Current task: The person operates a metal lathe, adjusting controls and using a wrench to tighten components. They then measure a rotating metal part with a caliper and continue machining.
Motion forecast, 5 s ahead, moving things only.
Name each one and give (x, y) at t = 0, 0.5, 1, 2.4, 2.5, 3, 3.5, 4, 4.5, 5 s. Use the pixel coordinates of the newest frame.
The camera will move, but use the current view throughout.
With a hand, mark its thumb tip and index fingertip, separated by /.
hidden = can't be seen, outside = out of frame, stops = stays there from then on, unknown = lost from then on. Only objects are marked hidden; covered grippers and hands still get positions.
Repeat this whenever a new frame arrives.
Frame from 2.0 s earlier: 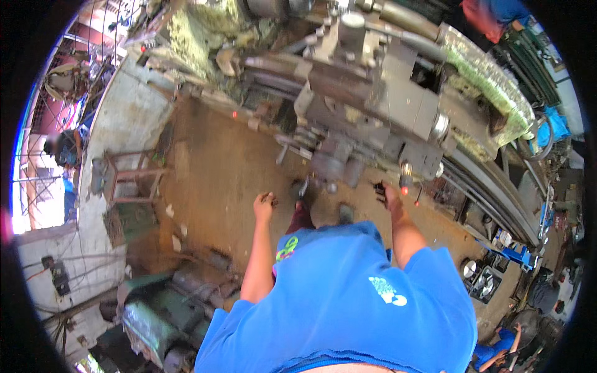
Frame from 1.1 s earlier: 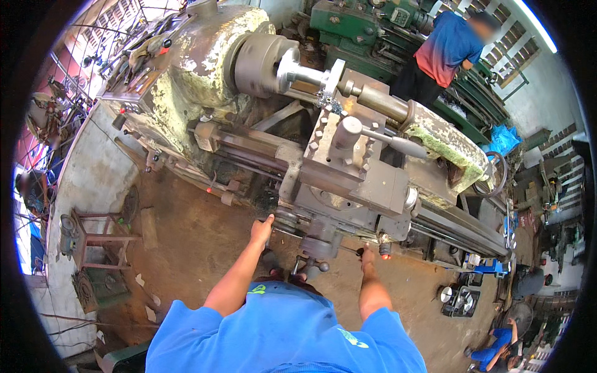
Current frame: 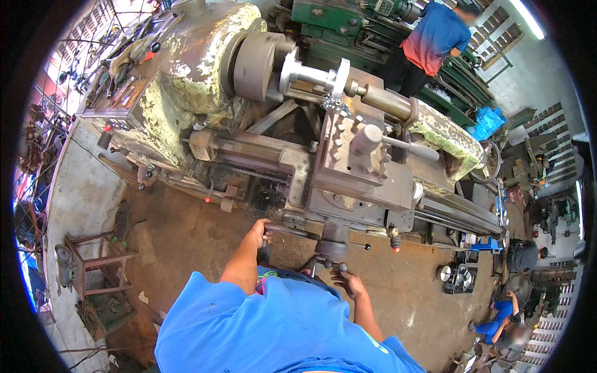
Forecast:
left hand: (269, 220)/(269, 228) (273, 222)/(274, 230) (269, 221)/(273, 228) (277, 242)/(280, 242) (244, 213)/(245, 216) (217, 196)/(217, 197) (217, 200)/(219, 202) (218, 248)/(216, 250) (230, 210)/(231, 210) (248, 233)/(248, 229)
right hand: (342, 271)/(335, 270) (339, 269)/(328, 262) (355, 263)/(322, 256) (342, 280)/(341, 282) (333, 275)/(332, 278) (331, 271)/(329, 274) (330, 266)/(325, 271) (309, 265)/(309, 267) (312, 278)/(312, 277) (296, 263)/(292, 267)

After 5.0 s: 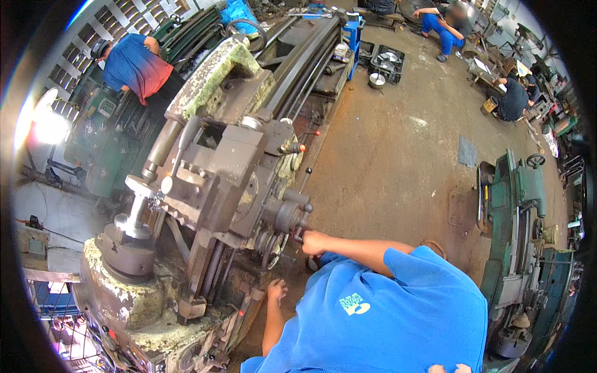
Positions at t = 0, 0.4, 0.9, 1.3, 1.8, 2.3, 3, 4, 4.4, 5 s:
flat metal file: hidden hidden hidden hidden hidden hidden hidden (228, 347) (148, 171) (153, 170)
left hand: (283, 281)/(281, 280) (295, 312)/(294, 313) (255, 334)/(250, 336) (161, 371)/(159, 370) outside outside outside/(132, 371) (225, 355)/(212, 347) (137, 348)/(134, 351) (137, 352)/(137, 354)
right hand: (307, 248)/(311, 252) (301, 248)/(313, 249) (394, 231)/(398, 233) (381, 231)/(385, 233) (350, 250)/(354, 253) (338, 260)/(340, 263) (353, 251)/(355, 252) (236, 344)/(231, 339) (151, 159)/(148, 155) (149, 161)/(150, 155)

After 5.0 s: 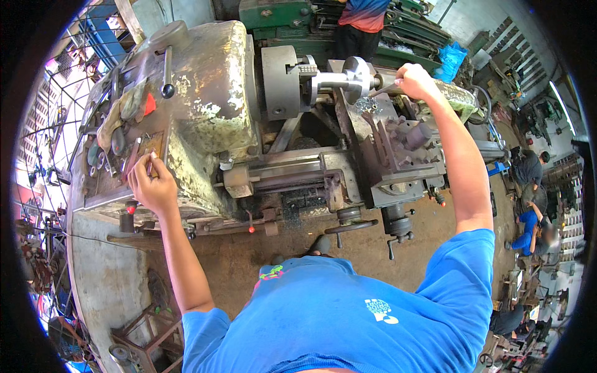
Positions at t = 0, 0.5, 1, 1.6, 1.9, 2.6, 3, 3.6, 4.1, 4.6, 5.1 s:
flat metal file: (385, 89) (369, 51) (378, 76) hidden hidden (337, 159) (327, 116) (364, 122) (348, 115) (328, 137) (325, 120)
right hand: (395, 84)/(398, 82) (382, 45)/(384, 42) (391, 83)/(390, 82) (365, 80)/(369, 79) (348, 73)/(351, 72) (342, 164)/(331, 165) (328, 130)/(323, 130) (357, 131)/(348, 128) (341, 127)/(333, 126) (327, 155)/(319, 156) (327, 133)/(318, 136)

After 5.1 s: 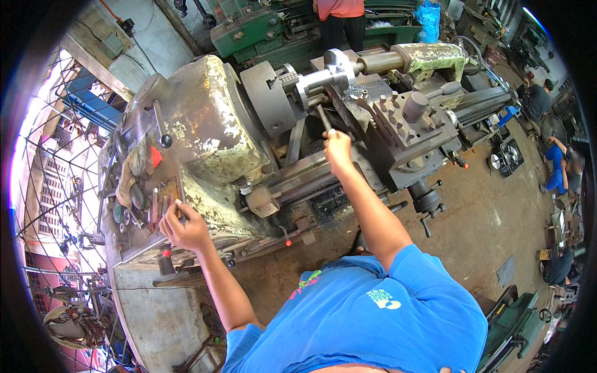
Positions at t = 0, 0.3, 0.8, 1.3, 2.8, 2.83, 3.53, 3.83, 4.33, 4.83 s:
flat metal file: (325, 119) (344, 130) (327, 131) (345, 115) (334, 172) (335, 170) (318, 168) (324, 150) (335, 124) (347, 126)
left hand: (175, 202)/(175, 204) (176, 201)/(175, 205) (176, 202)/(175, 204) (176, 201)/(176, 204) (331, 181)/(337, 183) (331, 180)/(337, 182) (324, 171)/(331, 175) (326, 163)/(333, 168) (331, 137)/(332, 145) (342, 134)/(338, 142)
right hand: (330, 131)/(323, 136) (342, 147)/(333, 147) (332, 141)/(324, 145) (343, 125)/(335, 125) (339, 182)/(337, 185) (340, 180)/(338, 182) (330, 183)/(331, 174) (437, 213)/(450, 210) (423, 228)/(412, 229) (431, 220)/(421, 230)

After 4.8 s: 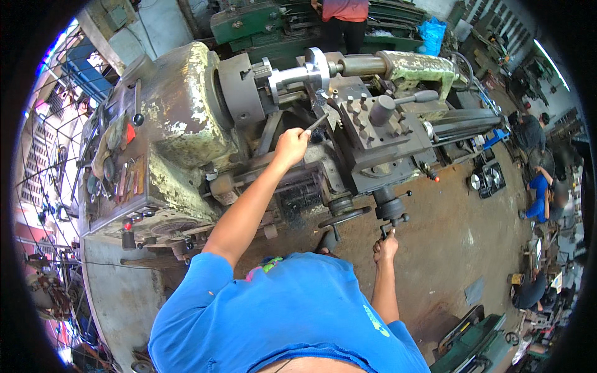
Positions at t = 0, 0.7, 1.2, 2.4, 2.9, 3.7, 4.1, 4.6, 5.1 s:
flat metal file: (315, 124) (314, 114) (312, 110) hidden (283, 140) (362, 217) (402, 186) (420, 161) (509, 249)
left hand: (309, 131)/(305, 139) (310, 119)/(305, 127) (307, 112)/(302, 120) (286, 131)/(283, 140) (276, 146)/(278, 156) (342, 222)/(342, 220) (348, 238)/(348, 219) (283, 242)/(279, 232) (249, 261)/(248, 260)
right hand: (395, 229)/(383, 237) (405, 223)/(398, 231) (410, 222)/(403, 229) (397, 229)/(391, 239) (397, 229)/(390, 239) (360, 225)/(355, 224) (393, 195)/(388, 199) (419, 164)/(422, 165) (504, 262)/(508, 265)

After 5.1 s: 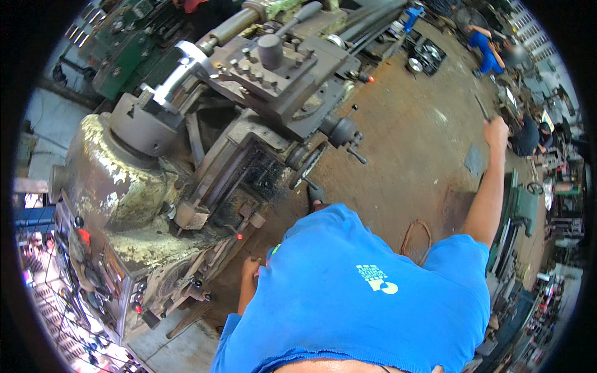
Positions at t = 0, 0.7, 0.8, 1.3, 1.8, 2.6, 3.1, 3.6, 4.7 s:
flat metal file: (483, 108) (432, 304) (419, 296) (360, 209) (273, 204) (96, 277) hidden hidden hidden
left hand: (257, 258)/(256, 259) (263, 223)/(264, 224) (270, 213)/(270, 214) (267, 255)/(267, 257) (278, 243)/(279, 243) (111, 286)/(116, 291) (89, 292)/(91, 296) unknown
right hand: (486, 123)/(491, 123) (427, 309)/(426, 309) (418, 299)/(417, 301) (366, 218)/(370, 212) (284, 213)/(283, 217) (352, 212)/(353, 210) (386, 221)/(388, 227) (408, 216)/(407, 222) (472, 160)/(469, 163)

